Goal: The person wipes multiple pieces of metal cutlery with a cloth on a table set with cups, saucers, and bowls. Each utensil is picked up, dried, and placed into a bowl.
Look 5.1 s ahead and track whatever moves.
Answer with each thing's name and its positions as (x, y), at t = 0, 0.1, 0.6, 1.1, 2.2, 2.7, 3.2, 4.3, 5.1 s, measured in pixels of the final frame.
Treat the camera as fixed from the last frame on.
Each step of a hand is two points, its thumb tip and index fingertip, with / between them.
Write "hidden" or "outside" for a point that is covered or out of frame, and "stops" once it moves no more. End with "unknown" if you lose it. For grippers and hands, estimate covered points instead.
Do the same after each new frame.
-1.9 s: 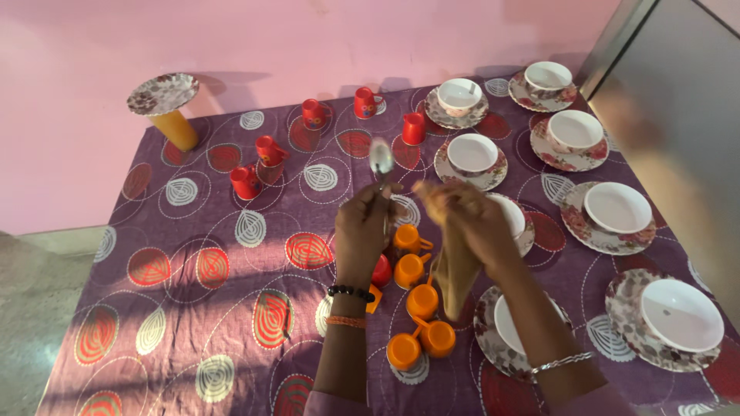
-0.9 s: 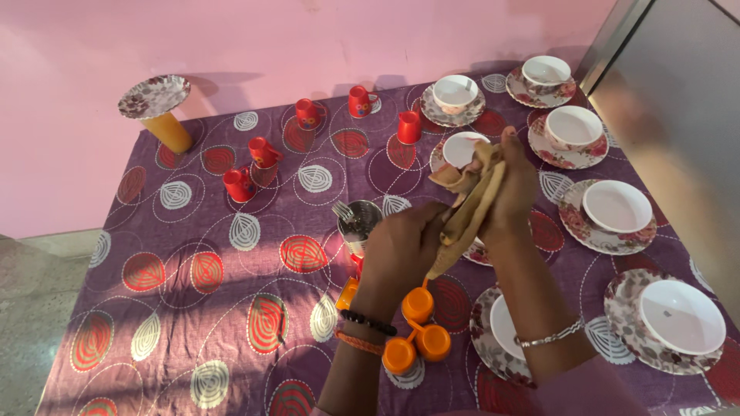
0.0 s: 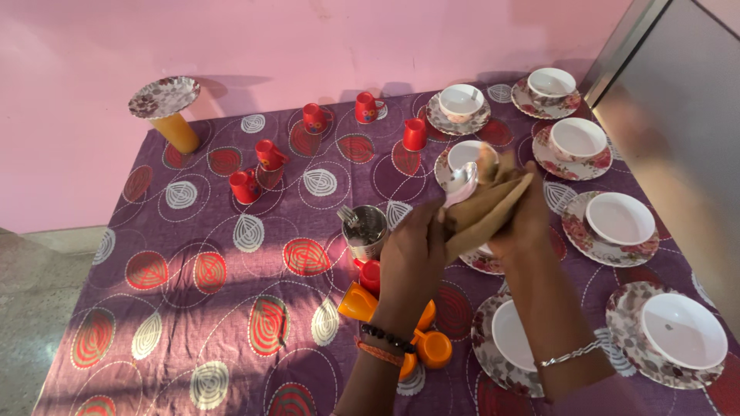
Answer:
tan cloth: (483, 210) (473, 229) (462, 231) (447, 252) (471, 213) (437, 224) (453, 227) (469, 232) (450, 203)
steel spoon: (456, 194) (457, 202) (452, 205) (438, 190) (441, 224) hidden hidden (445, 217) (431, 211)
left hand: (438, 217)/(442, 203) (440, 219)/(442, 205) (445, 222)/(450, 207) (423, 208)/(426, 199) (431, 228)/(437, 218) (421, 222)/(421, 218) (435, 219)/(440, 224) (447, 224)/(445, 202) (425, 212)/(429, 208)
right hand: (534, 163)/(505, 165) (507, 163)/(463, 166) (463, 174)/(458, 174) (436, 190)/(435, 171) (495, 167)/(510, 162) (435, 205)/(452, 173) (456, 202)/(456, 185) (466, 193)/(464, 174) (460, 161)/(456, 158)

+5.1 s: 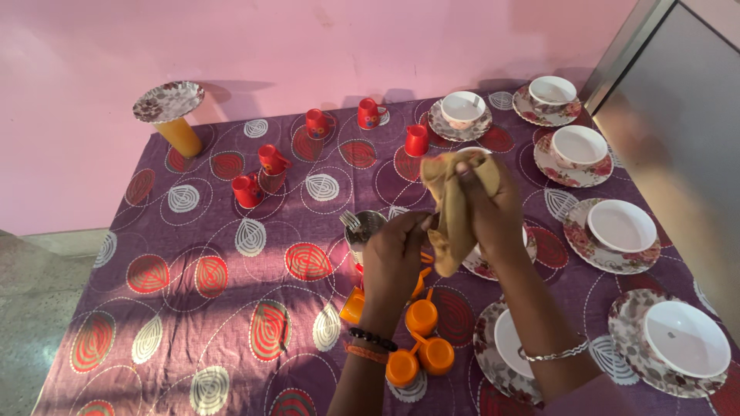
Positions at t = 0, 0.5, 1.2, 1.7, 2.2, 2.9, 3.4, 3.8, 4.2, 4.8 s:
tan cloth: (453, 210) (442, 205) (449, 231) (461, 206) (463, 227) (459, 226) (463, 234) (449, 243) (440, 272) (442, 262)
steel spoon: (435, 218) hidden hidden (443, 213) (465, 183) (465, 182) (466, 182) (426, 186) (407, 209) (414, 197)
left hand: (428, 219)/(432, 215) (413, 222)/(418, 219) (424, 230)/(427, 233) (433, 225)/(435, 213) (443, 222)/(440, 208) (444, 221)/(442, 210) (445, 216)/(443, 210) (432, 179)/(432, 171) (386, 165)/(397, 159) (404, 174)/(416, 173)
right hand: (464, 169)/(459, 165) (427, 195)/(456, 159) (433, 199)/(454, 169) (469, 174)/(470, 160) (462, 191)/(459, 184) (465, 198)/(463, 189) (465, 192)/(460, 188) (433, 213)/(430, 196) (428, 256)/(424, 222) (424, 241)/(424, 218)

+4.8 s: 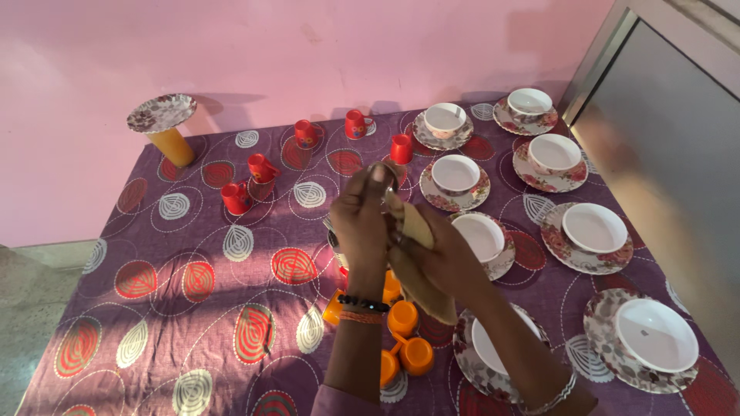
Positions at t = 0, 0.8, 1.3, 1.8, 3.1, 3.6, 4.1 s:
tan cloth: (416, 260) (420, 255) (423, 272) (439, 243) (446, 182) (457, 217) (437, 215)
steel spoon: (388, 199) (398, 211) (385, 210) (391, 209) hidden hidden hidden
left hand: (379, 177)/(390, 176) (389, 185)/(400, 179) (363, 179)/(377, 175) (370, 183)/(380, 173) (433, 236)/(430, 235) (439, 234)/(439, 229) (431, 230)/(428, 227)
right hand: (399, 240)/(399, 219) (402, 223)/(406, 200) (413, 257)/(416, 228) (430, 233)/(441, 196) (442, 224)/(448, 184) (466, 177)/(456, 176) (437, 197)/(454, 167)

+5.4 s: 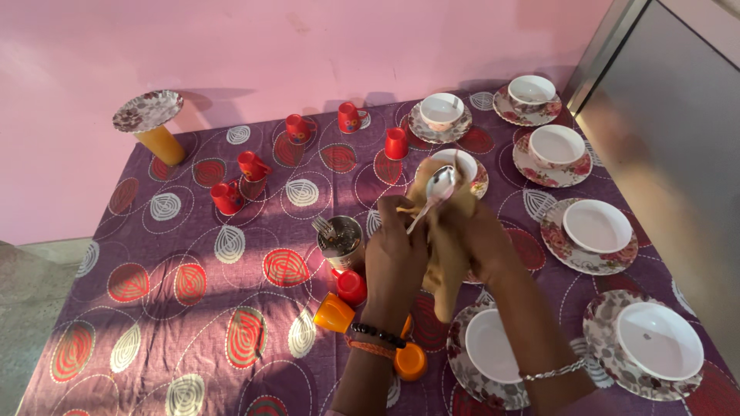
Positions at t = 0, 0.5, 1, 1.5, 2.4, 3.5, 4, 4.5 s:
tan cloth: (445, 237) (431, 247) (435, 273) (419, 277) (440, 279) (609, 188) (598, 190) (614, 196)
steel spoon: (430, 201) (423, 205) (391, 214) (379, 215) (378, 221) (583, 143) (575, 152) (569, 162)
left hand: (422, 218)/(404, 202) (411, 198)/(406, 173) (370, 178)/(385, 184) (357, 177)/(369, 170) (339, 188)/(350, 179) (519, 187)/(500, 174) (512, 185)/(493, 173) (496, 197)/(477, 182)
right hand: (440, 207)/(436, 198) (422, 217)/(421, 186) (417, 254)/(415, 226) (401, 258)/(400, 227) (429, 259)/(424, 233) (612, 150)/(613, 147) (601, 157)/(605, 153) (620, 170)/(631, 156)

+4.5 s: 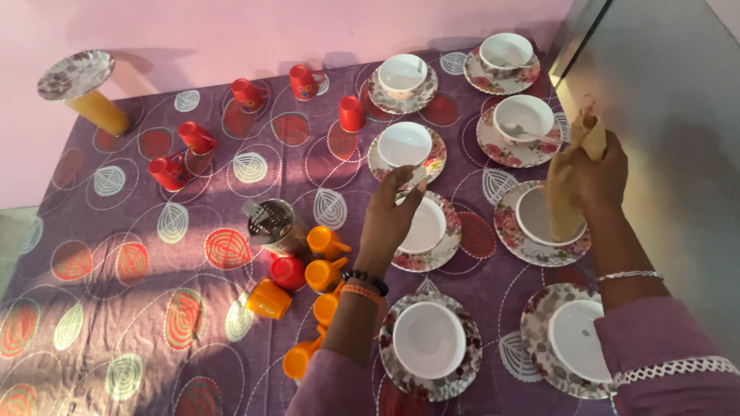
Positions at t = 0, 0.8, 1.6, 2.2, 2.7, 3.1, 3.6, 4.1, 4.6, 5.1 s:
tan cloth: (569, 179) (312, 230) (295, 240) (318, 259) (278, 246) (305, 225) (303, 239) (321, 207) (313, 227) (324, 227)
steel spoon: hidden hidden (260, 238) (278, 226) (272, 240) hidden hidden hidden hidden (290, 229)
left hand: (423, 186)/(409, 168) (275, 224)/(268, 204) (261, 235)/(259, 216) (262, 241)/(268, 230) (262, 248)/(273, 236) (266, 245)/(279, 232) (277, 245)/(284, 240) (274, 239)/(289, 234) (274, 246)/(283, 234) (280, 241)/(289, 233)
right hand: (576, 151)/(591, 134) (309, 230)/(305, 202) (291, 237)/(285, 216) (314, 211)/(319, 203) (271, 228)/(276, 212) (322, 171)/(315, 178) (296, 211)/(305, 202) (350, 170)/(339, 164) (311, 186)/(319, 168) (317, 195)/(327, 183)

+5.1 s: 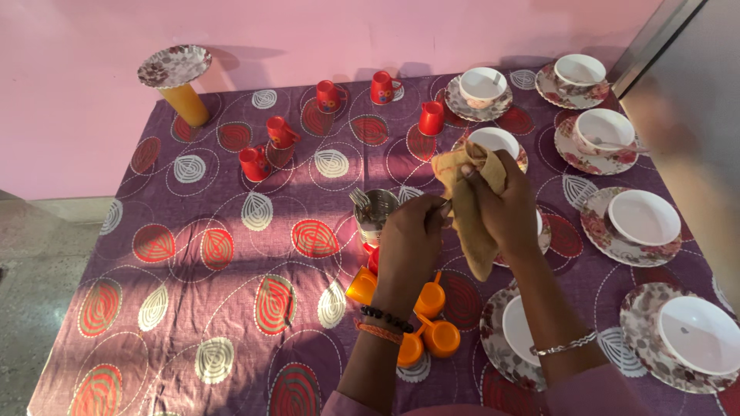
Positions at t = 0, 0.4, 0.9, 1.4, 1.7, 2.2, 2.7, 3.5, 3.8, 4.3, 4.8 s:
tan cloth: (469, 202) (453, 207) (458, 205) (470, 215) (450, 209) (465, 205) (476, 214) (472, 217) (498, 215) (481, 211) (468, 227)
steel spoon: (450, 199) (443, 190) (449, 191) (443, 203) (446, 199) (445, 218) hidden hidden hidden (464, 218) (462, 196)
left hand: (441, 208)/(445, 203) (435, 202)/(435, 199) (438, 206)/(437, 201) (428, 219)/(436, 206) (429, 223)/(435, 218) (444, 226)/(446, 222) (452, 231)/(457, 225) (450, 226)/(448, 216) (475, 230)/(470, 219) (465, 226)/(453, 219) (456, 221)/(446, 213)
right hand: (469, 170)/(474, 161) (454, 183)/(464, 160) (468, 176)/(469, 165) (474, 186)/(475, 171) (457, 195)/(464, 173) (480, 180)/(479, 173) (487, 169)/(485, 162) (478, 184)/(481, 166) (531, 166)/(503, 167) (490, 180)/(493, 171) (466, 196)/(468, 182)

